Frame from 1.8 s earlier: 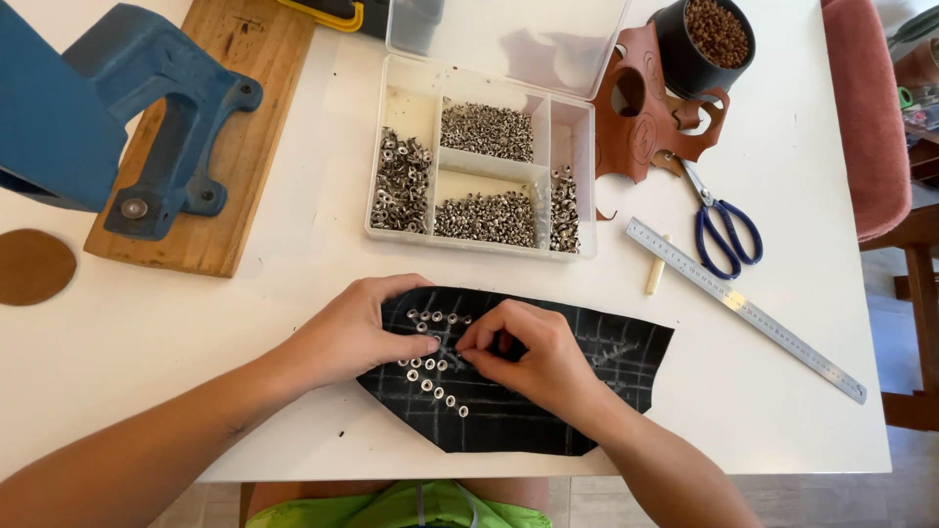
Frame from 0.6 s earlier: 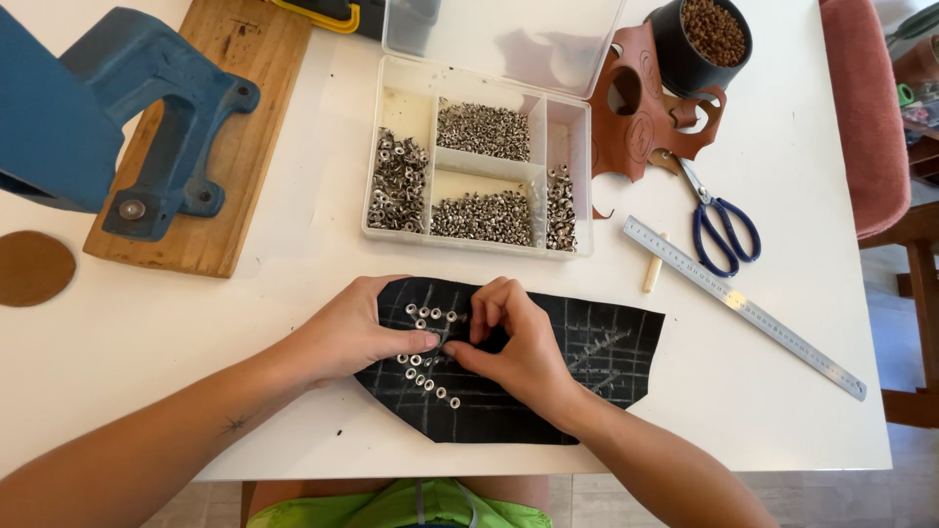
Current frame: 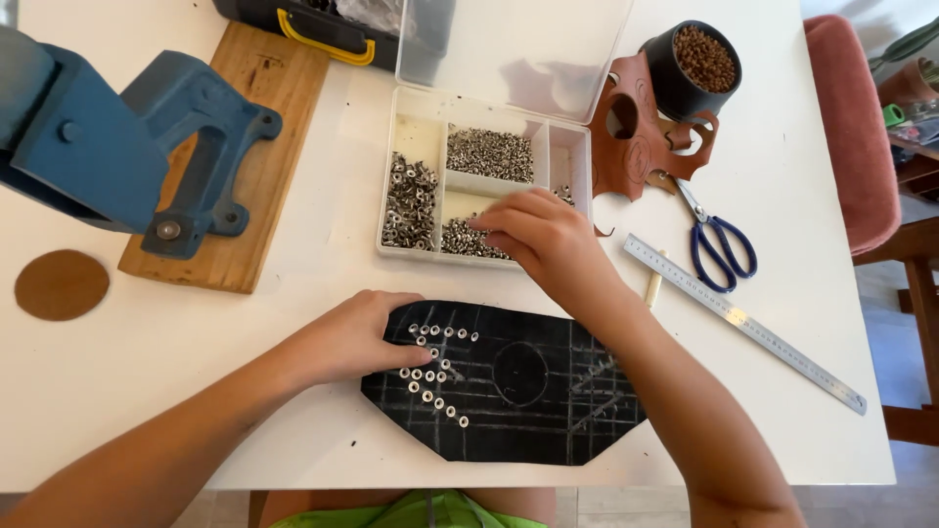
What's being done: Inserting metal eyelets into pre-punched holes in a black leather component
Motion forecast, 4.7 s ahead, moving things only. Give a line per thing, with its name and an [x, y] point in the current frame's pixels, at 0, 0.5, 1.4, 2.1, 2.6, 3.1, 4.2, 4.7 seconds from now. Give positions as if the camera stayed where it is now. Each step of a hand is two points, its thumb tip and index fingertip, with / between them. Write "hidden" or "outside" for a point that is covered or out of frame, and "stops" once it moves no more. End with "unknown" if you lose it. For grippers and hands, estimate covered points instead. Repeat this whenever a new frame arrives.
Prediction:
black leather piece with chalk lines: [511, 381] [506, 382] [503, 375] [503, 378] [504, 383] [495, 389] [488, 388] [481, 398]
small silver eyelet: [445, 362] [445, 362] [445, 362] [434, 356] [432, 373] [439, 361] [426, 367] [426, 369]
small silver eyelet: hidden hidden hidden [511, 303] [476, 361] [462, 381] [443, 381] [439, 383]
small silver eyelet: hidden hidden hidden hidden hidden hidden [508, 303] [496, 347]
left hand: [429, 356]/[436, 317] [419, 352]/[420, 309] [409, 350]/[418, 314] [423, 347]/[396, 280] [466, 434]/[397, 374] [433, 389]/[429, 363] [415, 390]/[414, 369] [420, 378]/[413, 374]
right hand: [484, 232]/[478, 227] [415, 231]/[413, 216] [500, 290]/[501, 291] [507, 306]/[512, 305] [475, 353]/[475, 352] [467, 385]/[467, 380] [515, 313]/[512, 301] [493, 336]/[495, 334]

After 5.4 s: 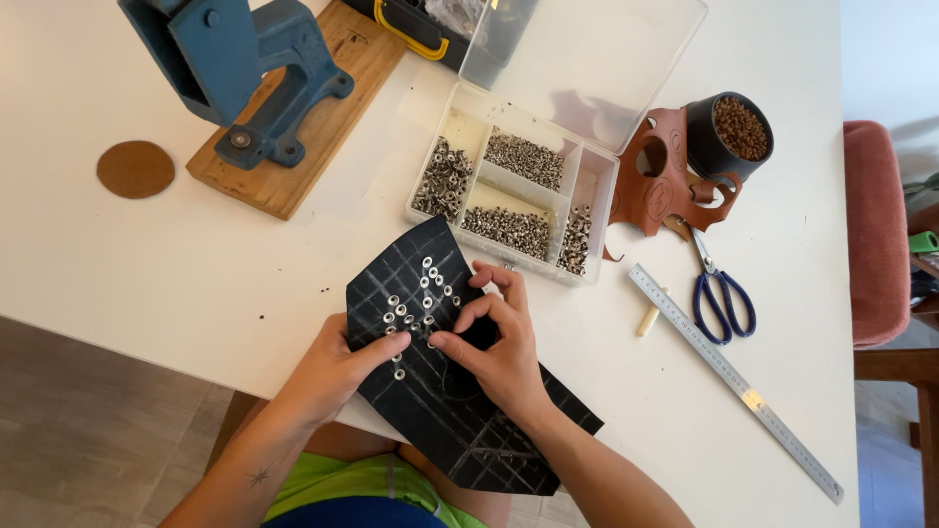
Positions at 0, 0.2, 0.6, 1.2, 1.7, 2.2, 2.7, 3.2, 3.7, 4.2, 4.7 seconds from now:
small silver eyelet: [484, 276] [484, 276] [484, 276] [484, 276] [495, 285] [507, 296] [430, 335] [430, 339] hidden hidden hidden
left hand: [421, 333]/[408, 344] [418, 336]/[405, 347] [416, 329]/[406, 342] [396, 345]/[406, 332] [389, 338]/[400, 336] [394, 336]/[395, 332] [402, 344]/[406, 336] [398, 341]/[400, 345] [382, 333]/[393, 319] [413, 340]/[396, 308] [422, 335]/[400, 324]
right hand: [429, 339]/[464, 331] [428, 335]/[481, 327] [468, 308]/[484, 296] [494, 289]/[493, 261] [480, 283]/[474, 268] [511, 300]/[523, 317] [442, 335]/[478, 353] [434, 340]/[479, 336] [467, 322]/[504, 306] [475, 322]/[484, 321] [467, 338]/[479, 331]

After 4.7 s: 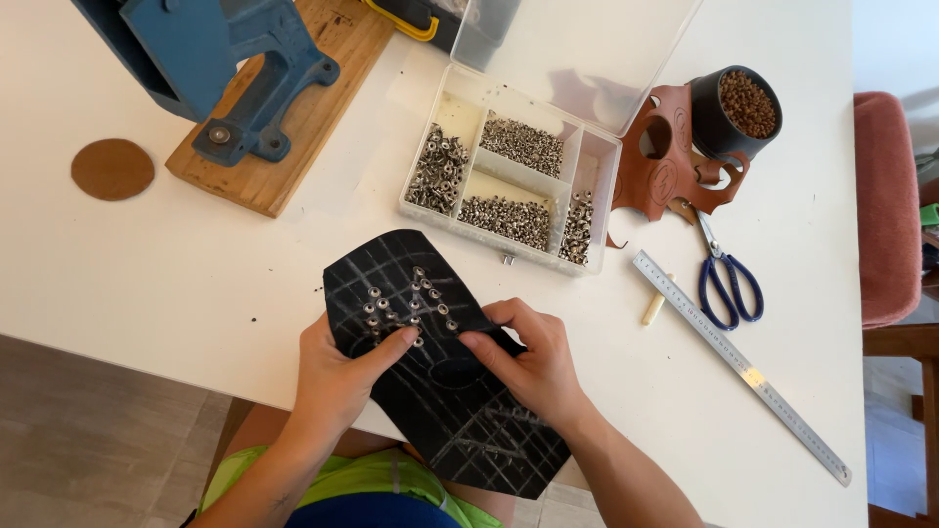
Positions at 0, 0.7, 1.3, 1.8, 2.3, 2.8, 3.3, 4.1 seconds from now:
black leather piece with chalk lines: [448, 367] [434, 362] [434, 370] [433, 369] [443, 383] [478, 357] [479, 369] [474, 368]
small silver eyelet: hidden hidden hidden hidden hidden [503, 324] [493, 331] [473, 329]
left hand: [420, 333]/[396, 322] [419, 422]/[430, 414] [402, 440]/[422, 428] [397, 434]/[413, 427] [407, 400]/[407, 402] [433, 347]/[423, 359] [446, 327]/[424, 333] [434, 334]/[425, 322]
right hand: [466, 336]/[479, 328] [530, 350]/[521, 360] [530, 362]/[527, 369] [528, 357]/[522, 370] [522, 350]/[518, 346] [518, 337]/[519, 297] [493, 339]/[495, 330] [470, 337]/[479, 322]

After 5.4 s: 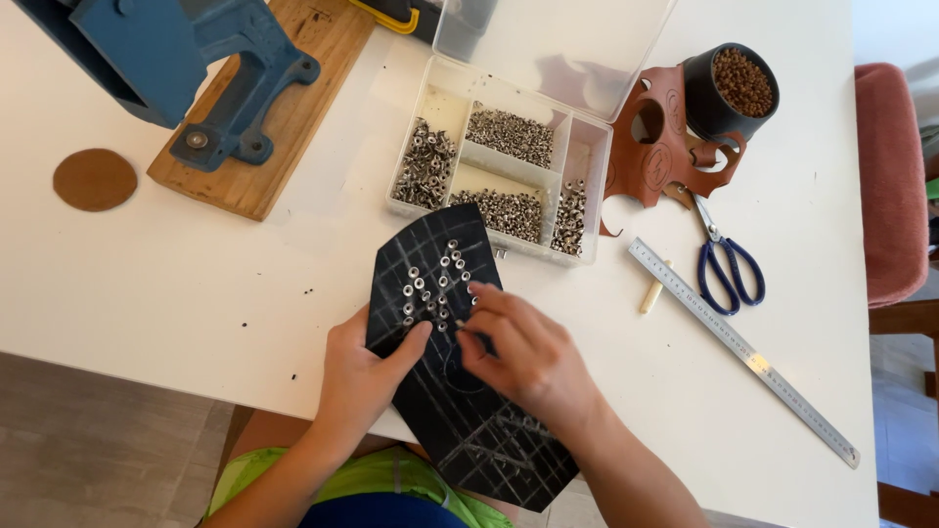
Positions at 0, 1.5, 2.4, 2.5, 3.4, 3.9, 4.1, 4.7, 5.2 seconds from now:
small silver eyelet: [459, 326] [501, 276] [501, 276] [501, 276] [501, 276] [501, 276] [501, 276] [501, 276] hidden
left hand: [425, 326]/[417, 325] [408, 325]/[385, 325] [412, 322]/[391, 324] [413, 321]/[392, 323] [401, 318]/[387, 331] [412, 324]/[392, 328] [411, 323]/[391, 327] stops
right hand: [460, 330]/[471, 327] [491, 324]/[496, 325] [491, 319]/[506, 341] [492, 316]/[506, 338] [495, 312]/[507, 334] [495, 314]/[508, 334] [490, 321]/[504, 341] [513, 305]/[511, 290] [504, 290]/[488, 272]

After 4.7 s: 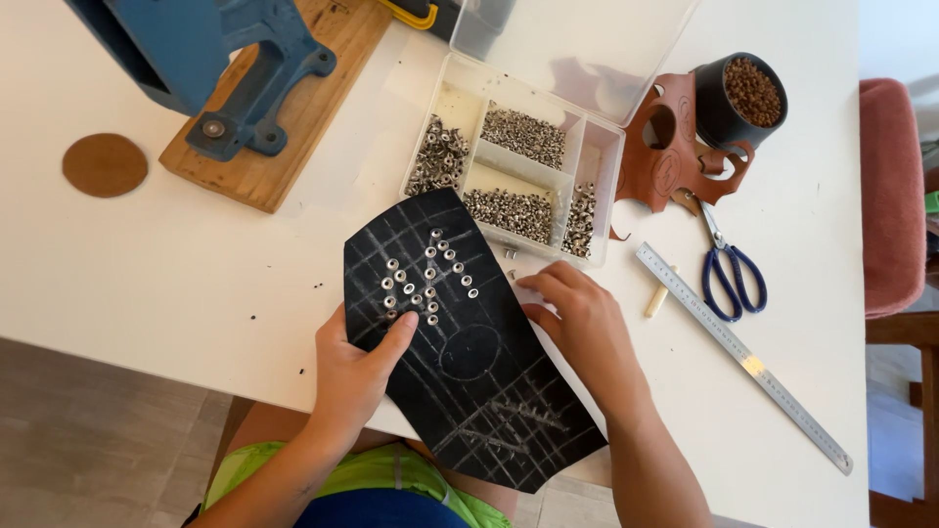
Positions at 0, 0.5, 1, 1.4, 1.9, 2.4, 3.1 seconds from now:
black leather piece with chalk lines: [465, 343] [464, 346] [462, 349] [462, 349] [450, 344] [424, 362] [430, 362]
left hand: [417, 313]/[398, 314] [417, 313]/[400, 317] [419, 315]/[399, 319] [419, 314]/[398, 316] [411, 315]/[392, 311] [394, 311]/[370, 312] [396, 309]/[374, 316]
right hand: [521, 303]/[520, 288] [513, 288]/[497, 269] [512, 277]/[491, 273] [500, 274]/[484, 282] [504, 268]/[499, 264] [502, 263]/[496, 254] [492, 261]/[492, 267]

